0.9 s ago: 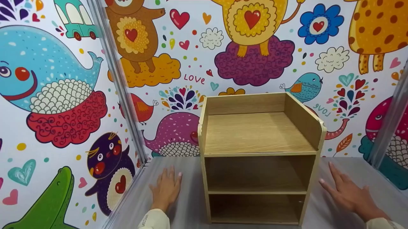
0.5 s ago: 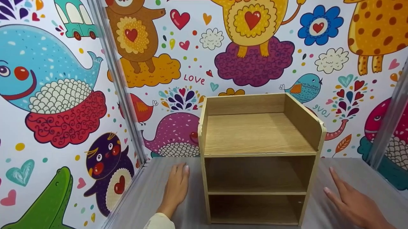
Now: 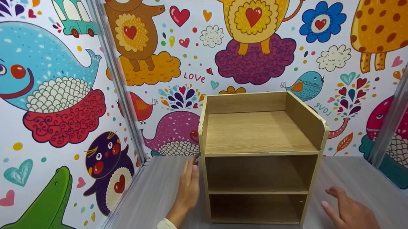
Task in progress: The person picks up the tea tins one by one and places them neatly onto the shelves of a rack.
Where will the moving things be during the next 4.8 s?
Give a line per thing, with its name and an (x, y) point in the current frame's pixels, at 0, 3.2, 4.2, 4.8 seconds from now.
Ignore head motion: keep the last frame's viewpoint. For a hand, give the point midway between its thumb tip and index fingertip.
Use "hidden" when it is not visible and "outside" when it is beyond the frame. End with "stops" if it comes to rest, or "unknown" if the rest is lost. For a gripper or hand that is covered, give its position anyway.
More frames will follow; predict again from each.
orange round tea tin: hidden hidden (285, 221) (286, 209)
left hand: (196, 162) (206, 165) stops
right hand: (322, 199) outside (276, 225) (277, 212)

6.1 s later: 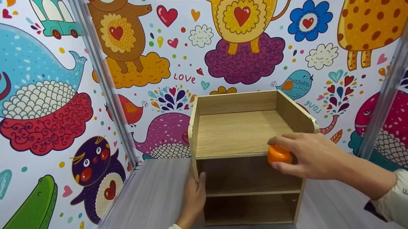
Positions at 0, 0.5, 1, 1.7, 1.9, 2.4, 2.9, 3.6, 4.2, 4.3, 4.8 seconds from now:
orange round tea tin: (279, 156) (280, 140) (279, 136) (279, 135) (280, 135) (279, 136) (279, 137) stops
right hand: (270, 157) (269, 142) (269, 139) (272, 140) (272, 140) (274, 141) (276, 143) (273, 140) (265, 179) (264, 185) (254, 211)

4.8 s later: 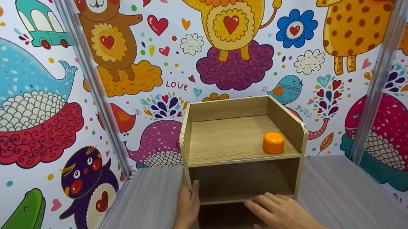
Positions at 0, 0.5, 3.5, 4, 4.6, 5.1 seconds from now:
right hand: (247, 218) outside unknown

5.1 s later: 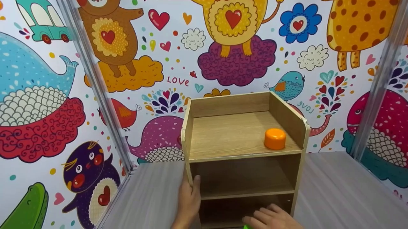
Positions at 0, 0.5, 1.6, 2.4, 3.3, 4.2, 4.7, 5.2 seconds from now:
green round tea tin: (247, 227) (254, 223) (254, 187) (250, 150) (250, 137) (251, 142) stops
right hand: outside (247, 227) (245, 189) (241, 153) (242, 139) (243, 145) (243, 145) (246, 139)

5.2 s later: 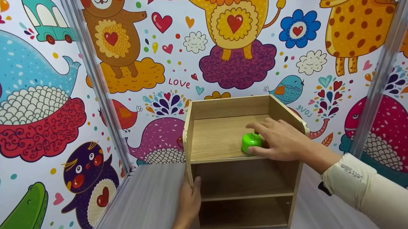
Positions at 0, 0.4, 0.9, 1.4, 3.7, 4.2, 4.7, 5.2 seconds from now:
right hand: (247, 141) (257, 138) (258, 185) (243, 225) unknown

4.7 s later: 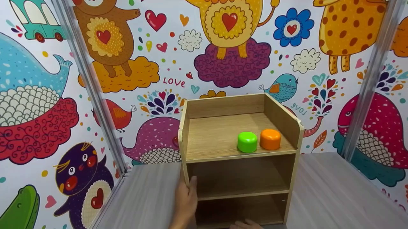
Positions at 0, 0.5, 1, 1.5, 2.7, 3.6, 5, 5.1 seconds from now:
orange round tea tin: hidden hidden (228, 226) (226, 225) (227, 195) (226, 153) (226, 141) (226, 142)

